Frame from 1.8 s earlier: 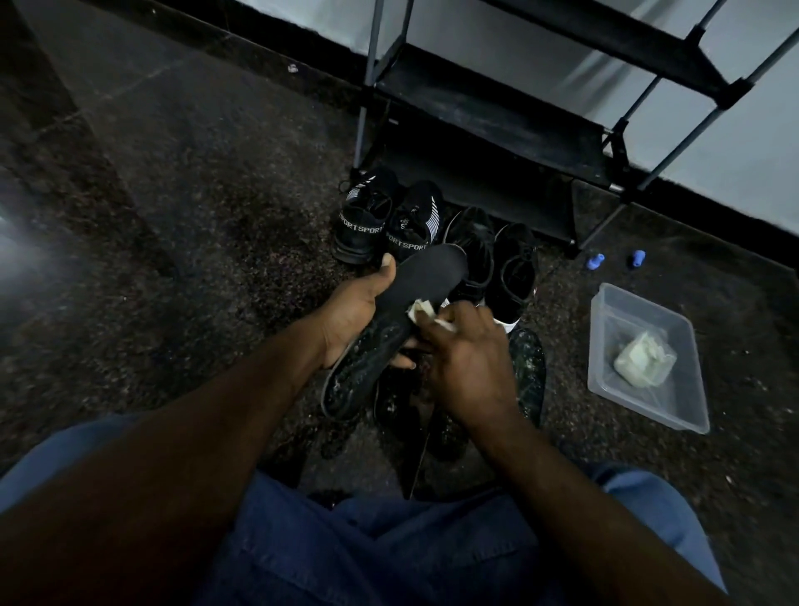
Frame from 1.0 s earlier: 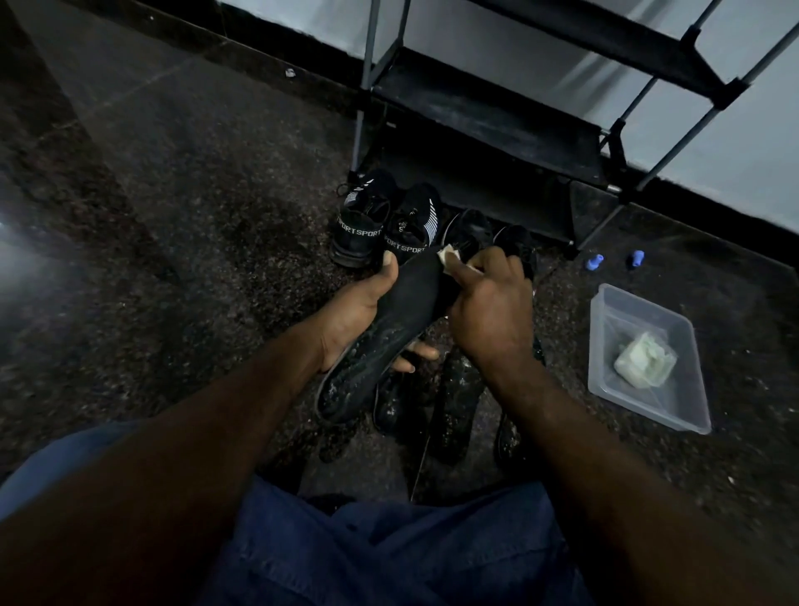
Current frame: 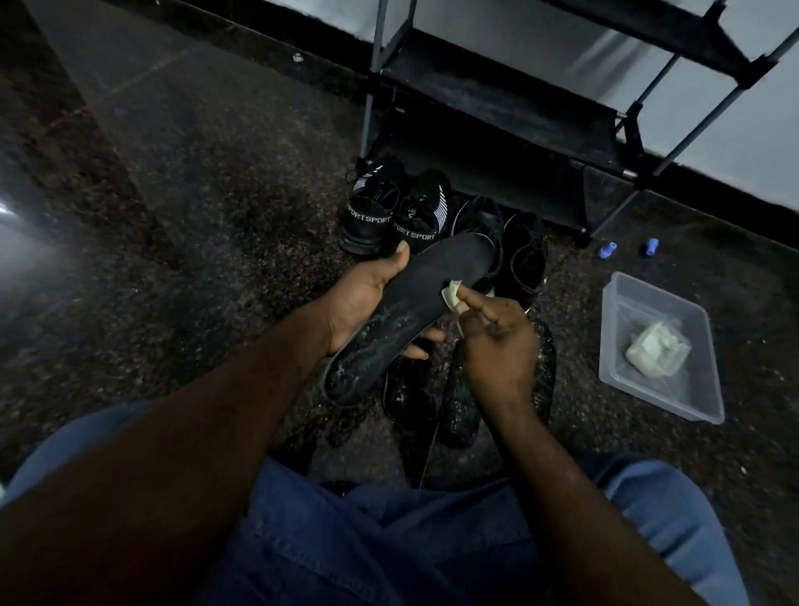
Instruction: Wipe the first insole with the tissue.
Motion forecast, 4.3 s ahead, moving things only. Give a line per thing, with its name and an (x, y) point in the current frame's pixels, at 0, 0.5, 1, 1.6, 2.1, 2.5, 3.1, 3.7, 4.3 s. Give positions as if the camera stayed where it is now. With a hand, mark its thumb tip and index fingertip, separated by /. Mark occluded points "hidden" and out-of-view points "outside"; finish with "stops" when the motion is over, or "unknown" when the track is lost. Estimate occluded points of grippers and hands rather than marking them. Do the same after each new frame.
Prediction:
black insole: (406, 312) (420, 304) (419, 301) (417, 294) (419, 292) (416, 271) (420, 268) (395, 263) (399, 261)
crumpled white tissue: (452, 296) (469, 290) (456, 289) (428, 283) (418, 309) (400, 272) (406, 285) (386, 286) (395, 285)
left hand: (410, 247)/(446, 294) (427, 269)/(462, 302) (416, 260)/(451, 294) (412, 252)/(448, 286) (411, 255)/(441, 292) (406, 243)/(443, 282) (407, 251)/(441, 269) (365, 220)/(427, 252) (367, 216)/(427, 249)
right hand: (464, 304)/(461, 282) (476, 288)/(476, 281) (479, 310)/(463, 283) (455, 302)/(437, 278) (439, 338)/(422, 307) (419, 307)/(403, 271) (411, 306)/(402, 275) (394, 315)/(381, 284) (410, 324)/(392, 286)

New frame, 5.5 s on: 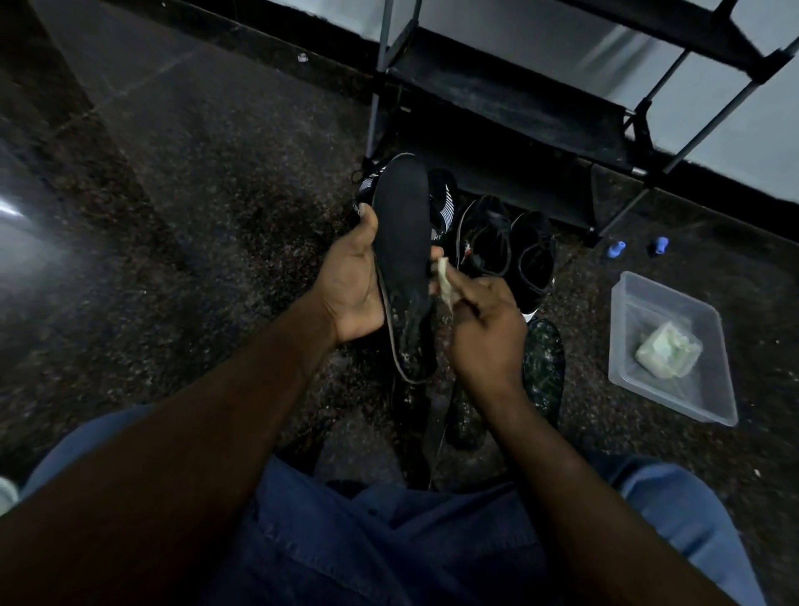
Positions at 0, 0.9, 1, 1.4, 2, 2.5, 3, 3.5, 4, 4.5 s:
black insole: (404, 265) (409, 257) (410, 259) (413, 264) (407, 262) (408, 261) (411, 255) (412, 262) (407, 263) (422, 249)
crumpled white tissue: (444, 279) (449, 308) (450, 281) (376, 300) (371, 313) (374, 303) (392, 284) (390, 299) (419, 274) (401, 259)
left hand: (365, 208)/(427, 239) (385, 219)/(437, 245) (389, 220)/(434, 239) (394, 221)/(445, 254) (391, 217)/(445, 255) (390, 223)/(445, 259) (384, 223)/(434, 249) (384, 229)/(438, 258) (386, 230)/(435, 253) (394, 236)/(442, 261)
right hand: (461, 299)/(449, 264) (461, 303)/(449, 302) (460, 289)/(456, 274) (383, 327)/(369, 297) (385, 349)/(370, 302) (387, 339)/(375, 293) (403, 323)/(397, 279) (404, 338)/(388, 297) (436, 310)/(423, 267) (415, 288)/(397, 251)

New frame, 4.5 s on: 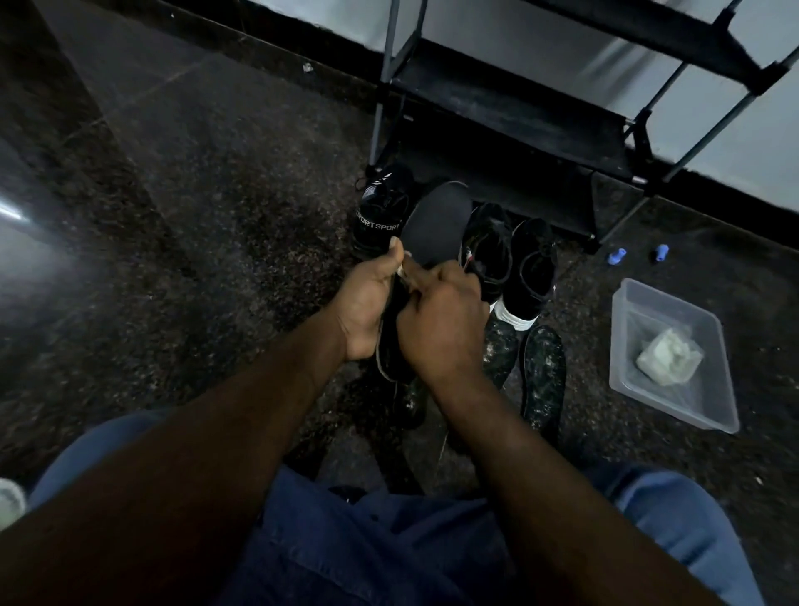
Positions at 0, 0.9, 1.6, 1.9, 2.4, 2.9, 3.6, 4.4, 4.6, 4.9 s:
black insole: (424, 256) (389, 252) (397, 223) (403, 225) (397, 228) (403, 231) (413, 245) (427, 240) (428, 249) (427, 251)
crumpled white tissue: (403, 266) (400, 267) (407, 239) (397, 245) (400, 237) (394, 248) (425, 209) (409, 246) (465, 216) (448, 231)
left hand: (397, 244)/(444, 269) (366, 226)/(417, 251) (370, 219)/(422, 233) (371, 218)/(420, 242) (369, 224)/(417, 242) (369, 223)/(414, 243) (397, 231)/(428, 249) (398, 237)/(430, 263) (403, 239)/(440, 258) (405, 239)/(441, 261)
right hand: (417, 295)/(400, 259) (412, 281)/(407, 244) (414, 252)/(410, 237) (400, 272)/(395, 256) (410, 271)/(402, 244) (410, 285)/(397, 252) (429, 240)/(424, 211) (421, 290)/(408, 250) (478, 254)/(471, 216) (467, 267)/(453, 230)

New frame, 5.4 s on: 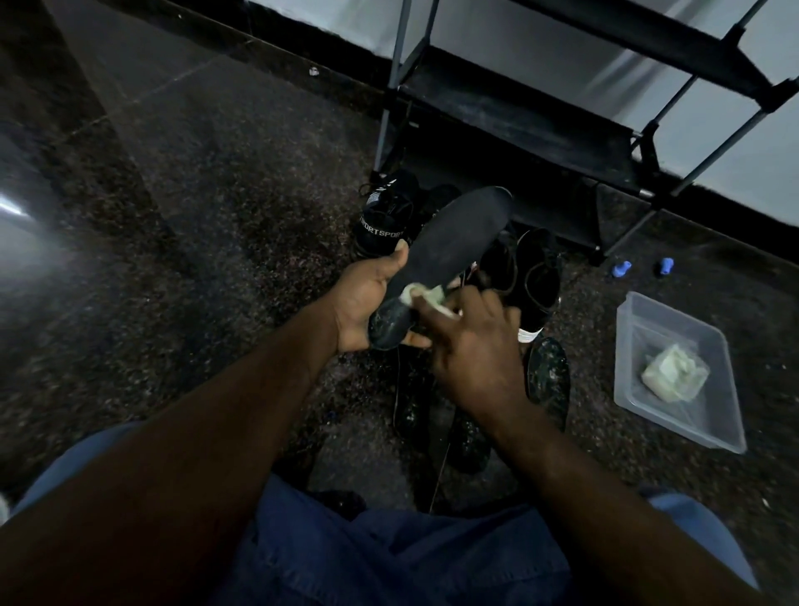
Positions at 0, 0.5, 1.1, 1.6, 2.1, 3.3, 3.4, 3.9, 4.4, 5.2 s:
black insole: (438, 262) (444, 263) (444, 255) (443, 270) (443, 265) (465, 257) (464, 255) (449, 235) (468, 250) (468, 266)
crumpled white tissue: (423, 296) (437, 291) (456, 316) (483, 246) (479, 245) (446, 283) (442, 294) (463, 292) (473, 284) (506, 264)
left hand: (408, 244)/(444, 279) (412, 247)/(447, 283) (407, 244)/(438, 266) (430, 252)/(457, 276) (427, 249)/(454, 264) (432, 252)/(461, 265) (424, 247)/(458, 268) (406, 235)/(452, 266) (425, 254)/(455, 266) (425, 265)/(453, 264)
right hand: (440, 335)/(423, 290) (450, 331)/(433, 285) (460, 300)/(453, 310) (493, 239)/(502, 228) (481, 242)/(474, 226) (458, 290)/(440, 274) (444, 292)/(427, 278) (461, 291)/(459, 279) (473, 286)/(471, 274) (497, 266)/(493, 253)

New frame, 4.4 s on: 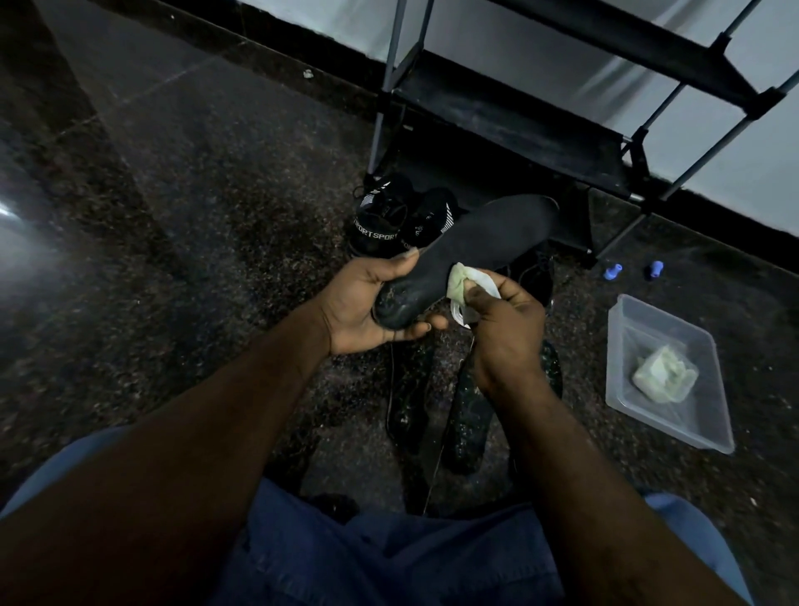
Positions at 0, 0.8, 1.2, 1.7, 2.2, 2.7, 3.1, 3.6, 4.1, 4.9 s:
black insole: (462, 252) (462, 269) (465, 254) (450, 266) (472, 274) (423, 311) (414, 301) (416, 314) (412, 296) (408, 310)
crumpled white tissue: (467, 286) (499, 266) (489, 291) (463, 273) (540, 264) (497, 269) (504, 283) (479, 274) (452, 333) (442, 297)
left hand: (418, 256)/(449, 268) (419, 268)/(447, 266) (415, 259)/(445, 255) (417, 266)/(442, 270) (425, 277)/(457, 271) (437, 270)/(462, 311) (421, 249)/(455, 296) (430, 259)/(458, 312) (412, 246)/(444, 289) (417, 246)/(467, 302)
right hand: (466, 288)/(465, 277) (490, 268)/(487, 256) (487, 289)/(482, 275) (457, 276)/(446, 261) (539, 269)/(539, 254) (514, 275)/(508, 260) (516, 284)/(512, 272) (478, 271)/(471, 269) (450, 333)/(441, 327) (450, 304)/(445, 296)

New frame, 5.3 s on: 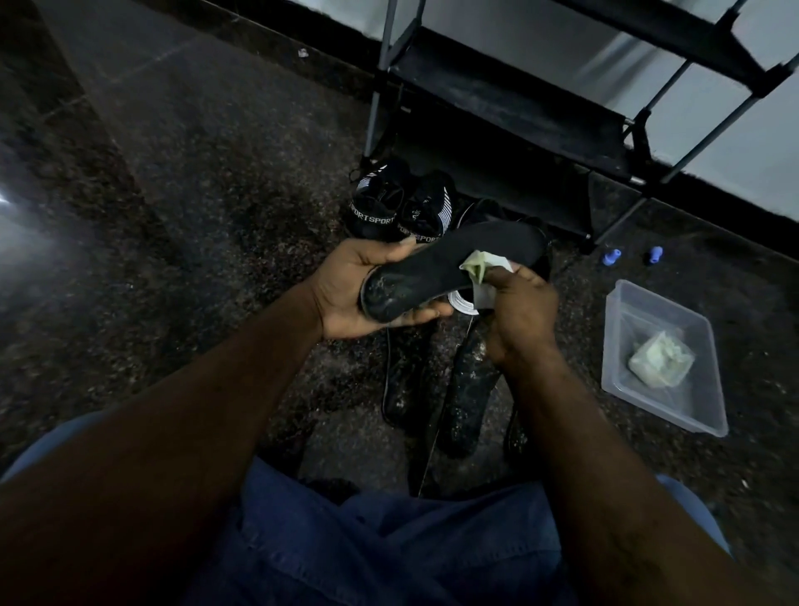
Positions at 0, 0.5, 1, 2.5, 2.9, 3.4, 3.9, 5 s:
black insole: (451, 266) (439, 270) (448, 256) (442, 251) (421, 252) (420, 239) (426, 252) (426, 249)
crumpled white tissue: (483, 267) (472, 263) (442, 268) (421, 282) (403, 307) (421, 299) (406, 305) (417, 301)
left hand: (417, 244)/(453, 260) (418, 253)/(450, 260) (422, 254)/(445, 271) (409, 232)/(446, 266) (392, 221)/(428, 237) (399, 229)/(427, 239) (397, 237)/(428, 246) (393, 241)/(422, 253)
right hand: (481, 276)/(481, 264) (481, 268)/(485, 256) (447, 271)/(443, 262) (400, 270)/(397, 269) (386, 298)/(380, 293) (409, 294)/(405, 289) (387, 296)/(384, 290) (400, 299)/(398, 295)

